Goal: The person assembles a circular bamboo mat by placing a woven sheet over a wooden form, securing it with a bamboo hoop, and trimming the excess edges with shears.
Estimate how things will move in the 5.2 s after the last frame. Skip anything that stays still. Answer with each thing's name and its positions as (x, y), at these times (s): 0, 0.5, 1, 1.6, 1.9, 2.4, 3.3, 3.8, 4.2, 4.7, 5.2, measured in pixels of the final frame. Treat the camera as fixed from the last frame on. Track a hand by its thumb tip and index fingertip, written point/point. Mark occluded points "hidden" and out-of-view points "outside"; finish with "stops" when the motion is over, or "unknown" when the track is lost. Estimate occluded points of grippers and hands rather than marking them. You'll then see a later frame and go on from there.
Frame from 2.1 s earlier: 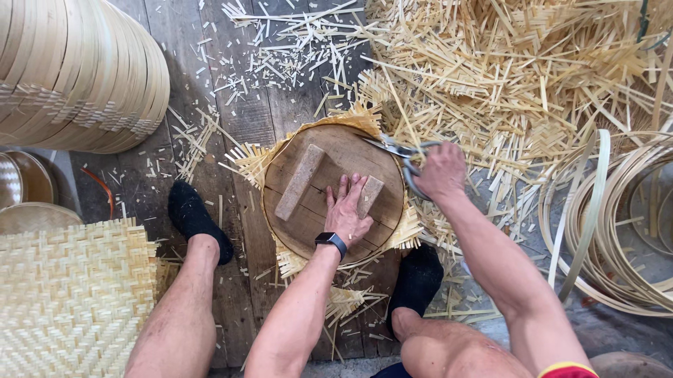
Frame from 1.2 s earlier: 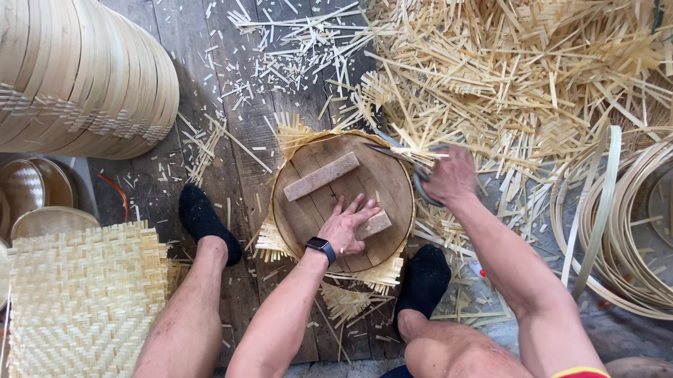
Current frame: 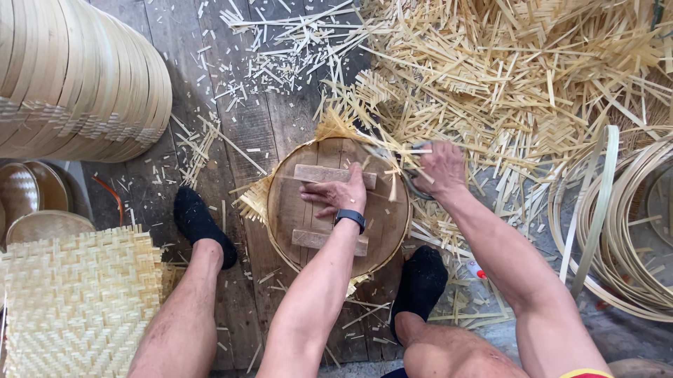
metal shears: (408, 164) (414, 166) (409, 164) (398, 156) (419, 165) (426, 165) (419, 162) (404, 146) (379, 149) (396, 157) (400, 168)
left hand: (359, 163)/(302, 190) (374, 176)/(309, 178) (384, 200)/(320, 173) (389, 219)/(335, 171) (383, 230)/(342, 172) (370, 240)/(358, 181) (349, 249)/(368, 207) (361, 249)/(353, 203) (336, 161)/(298, 205) (361, 176)/(303, 189) (371, 194)/(310, 184)
right hand: (426, 166)/(431, 151) (420, 160)/(437, 166) (426, 160)/(440, 166) (425, 166)/(434, 162) (436, 158)/(444, 166) (428, 156)/(446, 161) (428, 160)/(440, 163) (436, 155)/(440, 150) (406, 159)/(407, 136) (411, 152)/(421, 150) (420, 151)/(421, 154)

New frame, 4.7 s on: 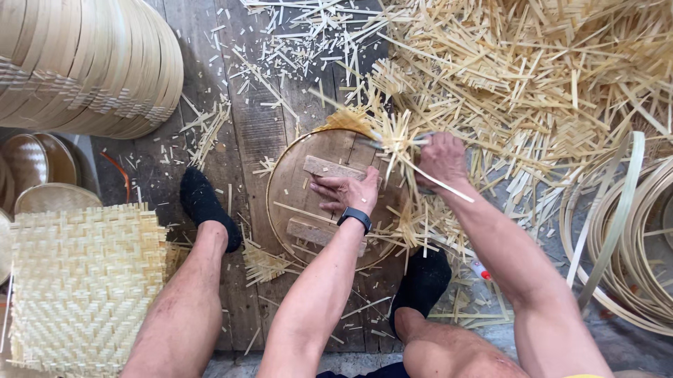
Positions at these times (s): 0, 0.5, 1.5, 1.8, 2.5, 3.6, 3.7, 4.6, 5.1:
metal shears: (410, 152) (413, 163) (421, 153) (419, 153) (402, 150) (499, 129) stops
left hand: (372, 170)/(312, 179) (381, 188)/(319, 174) (379, 220)/(335, 169) (376, 228)/(342, 172) (370, 242)/(351, 180) (380, 147)/(371, 141) (380, 146)/(371, 140) (284, 163)/(277, 158) (314, 136)/(306, 138)
right hand: (426, 148)/(436, 146) (435, 148)/(435, 150) (436, 144)/(441, 148) (423, 157)/(442, 139) (422, 146)/(422, 135) (403, 188)/(409, 191) (404, 188)/(410, 191) (400, 212)/(409, 206) (401, 212)/(409, 205)

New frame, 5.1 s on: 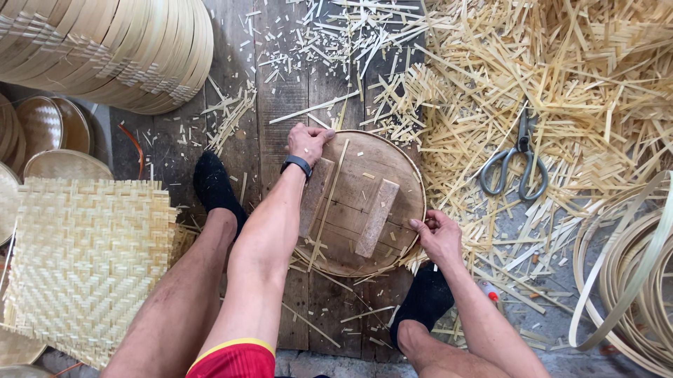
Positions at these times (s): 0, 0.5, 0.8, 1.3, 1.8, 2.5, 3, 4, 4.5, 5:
round wooden form: (354, 203) (354, 203) (354, 203) (354, 203) (356, 180) (393, 246) (425, 244) (376, 216) (351, 202) (351, 202)
round woven bamboo tray: (354, 203) (354, 195) (352, 195) (358, 171) (358, 171) (395, 163) (294, 138) (363, 175) (372, 77) hidden
left hand: (334, 134)/(325, 134) (285, 198)/(282, 203) (286, 213)/(286, 215) (340, 240)/(335, 240) (294, 200)/(296, 205) (339, 213)/(328, 169) (186, 116)/(206, 118) (439, 240)/(440, 210) (273, 140)/(276, 142) outside
right hand: (412, 222)/(421, 216) (412, 217)/(419, 213) (413, 212)/(421, 206) (419, 210)/(425, 212) (406, 203)/(421, 191) (385, 191)/(384, 170) (448, 217)/(429, 204) (423, 260)/(431, 250) (424, 249)/(427, 247) (425, 246)/(431, 242)

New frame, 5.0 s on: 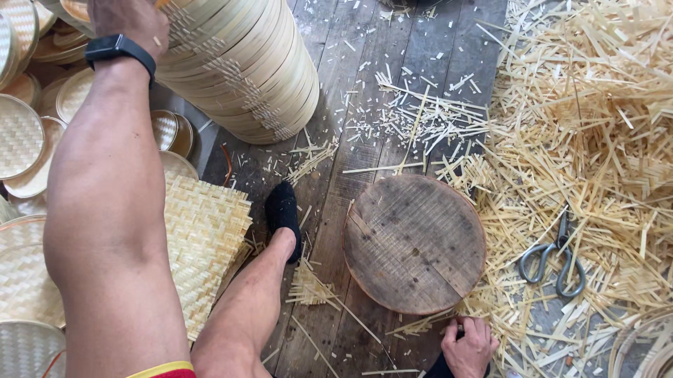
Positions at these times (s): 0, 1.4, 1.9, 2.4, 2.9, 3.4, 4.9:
square woven bamboo sheet: (195, 242) (153, 260) (143, 262) (284, 235) (420, 246) (419, 244) (409, 241)
left hand: (143, 2)/(149, 4) (204, 266)/(200, 255) (156, 255)/(147, 253) (274, 276)/(278, 262) (371, 262)/(357, 244) (353, 238)/(345, 234) (353, 233)/(335, 217)
right hand: (453, 321)/(458, 319) (465, 315)/(470, 314) (466, 313)/(470, 311) (472, 308)/(473, 310) (485, 282)/(487, 280) (428, 277)/(444, 250) outside

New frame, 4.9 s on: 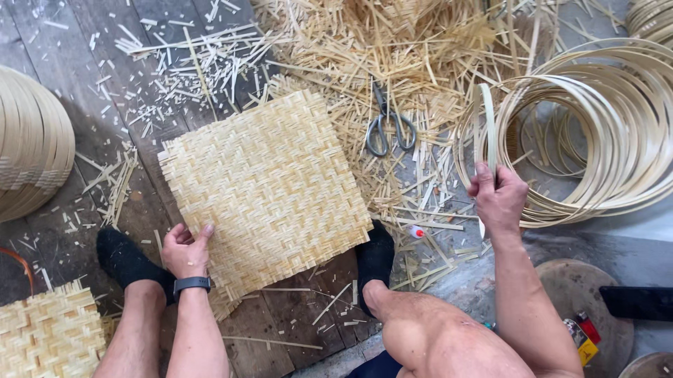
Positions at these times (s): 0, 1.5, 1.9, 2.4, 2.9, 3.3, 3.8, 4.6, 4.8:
thin bamboo hoop: (486, 158) (314, 155) (297, 131) (268, 126) (262, 174) (269, 183) stops
left hand: (210, 227)/(182, 225) (293, 227)/(294, 230) (159, 191)/(179, 176) (151, 197)/(171, 200) (188, 222)/(181, 220) (200, 224)/(190, 221) (202, 225)/(196, 222) stops
right hand: (483, 158)/(492, 152) (430, 81)/(397, 99) (408, 79)/(388, 98) (376, 103)/(366, 101) (328, 152)/(330, 141) (334, 166)/(335, 160) (335, 167)/(339, 161) stops

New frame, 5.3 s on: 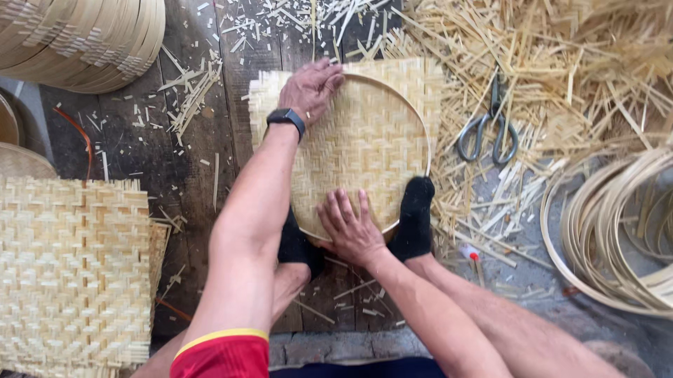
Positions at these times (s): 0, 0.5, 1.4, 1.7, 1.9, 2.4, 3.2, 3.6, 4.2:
thin bamboo hoop: (352, 158) (348, 158) (345, 163) (346, 166) (347, 168) (347, 167) (349, 176) (351, 181) (337, 149)
left hand: (344, 79)/(341, 68) (341, 74)/(336, 72) (350, 74)/(343, 86) (355, 74)/(337, 97) (354, 73)/(338, 93) (342, 68)/(334, 85) (280, 109)/(284, 126) (276, 125)/(283, 144) (259, 156)/(250, 154)
right hand: (319, 242)/(319, 203) (310, 225)/(316, 202) (397, 70)/(397, 92) (406, 92)/(404, 125) (402, 91)/(402, 122) (411, 63)/(398, 73) (294, 97)/(306, 97) (299, 105)/(309, 97) (488, 196)/(507, 185)

